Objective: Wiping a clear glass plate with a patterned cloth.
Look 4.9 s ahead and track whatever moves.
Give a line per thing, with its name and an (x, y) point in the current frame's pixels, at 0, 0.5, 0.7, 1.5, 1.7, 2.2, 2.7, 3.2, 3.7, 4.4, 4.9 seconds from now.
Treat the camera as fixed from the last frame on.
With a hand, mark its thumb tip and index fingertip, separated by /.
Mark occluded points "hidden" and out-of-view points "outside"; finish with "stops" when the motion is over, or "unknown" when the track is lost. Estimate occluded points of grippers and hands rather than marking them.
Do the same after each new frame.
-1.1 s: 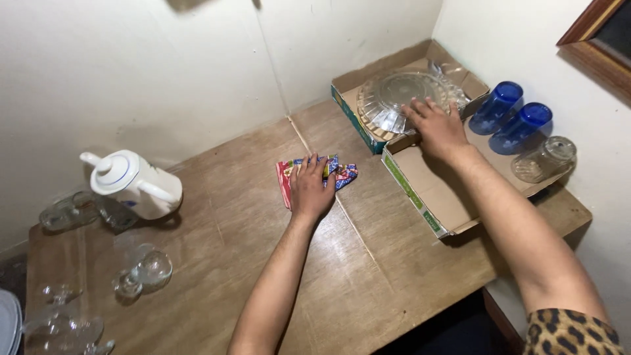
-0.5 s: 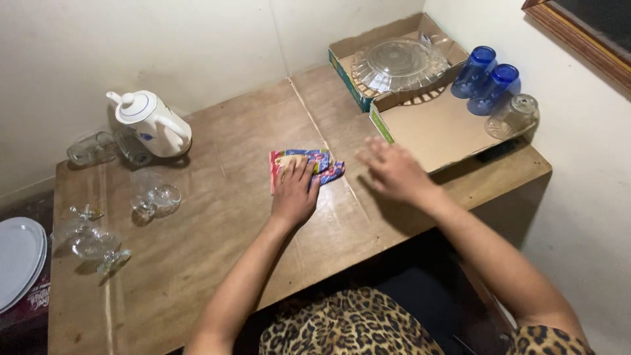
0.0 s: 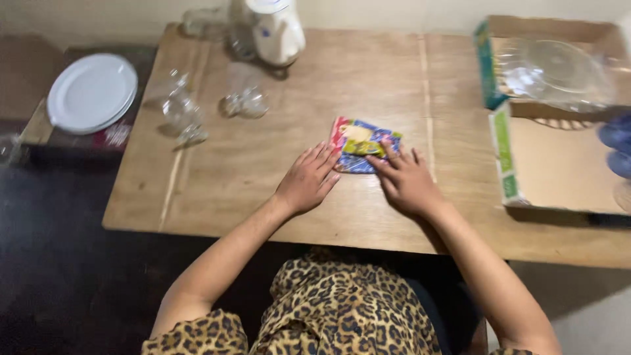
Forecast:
colorful patterned cloth: (363, 145) (343, 151) (328, 163) (285, 163) (281, 161) (265, 159) (280, 163) stops
left hand: (339, 177)/(340, 153) (287, 193)/(289, 171) (259, 189)/(263, 177) (154, 131)/(145, 117) (151, 119)/(143, 107) (161, 109)/(155, 107) (157, 109)/(160, 112) (124, 135)/(125, 135) (112, 135)/(125, 157) (124, 134)/(127, 158) (116, 131)/(119, 149)
right hand: (381, 175)/(366, 159) (357, 179)/(355, 164) (339, 188)/(339, 170) (287, 180)/(286, 167) (280, 178)/(283, 169) (264, 165)/(272, 164) (233, 108)/(228, 103) (169, 91)/(153, 80) (184, 122)/(165, 116) (168, 126)/(156, 120) (164, 119)/(142, 108)

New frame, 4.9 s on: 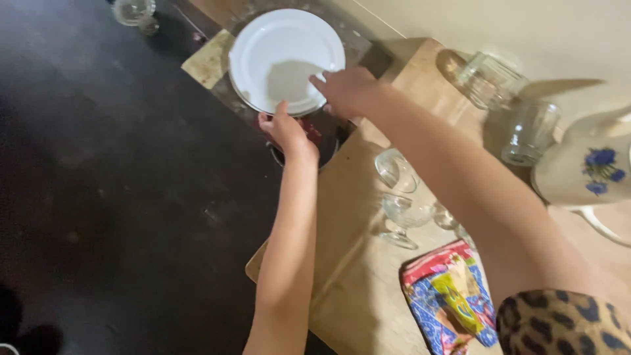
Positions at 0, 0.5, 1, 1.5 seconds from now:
clear stemmed glass dessert cup: (396, 170) (396, 170) (458, 217) (544, 207)
left hand: (283, 102)/(264, 110) (288, 96)/(268, 109) (308, 96)/(280, 86) (387, 123)/(394, 111)
right hand: (330, 109)/(315, 76) (323, 122)/(313, 96) (426, 197)/(414, 173) (512, 187)/(533, 146)

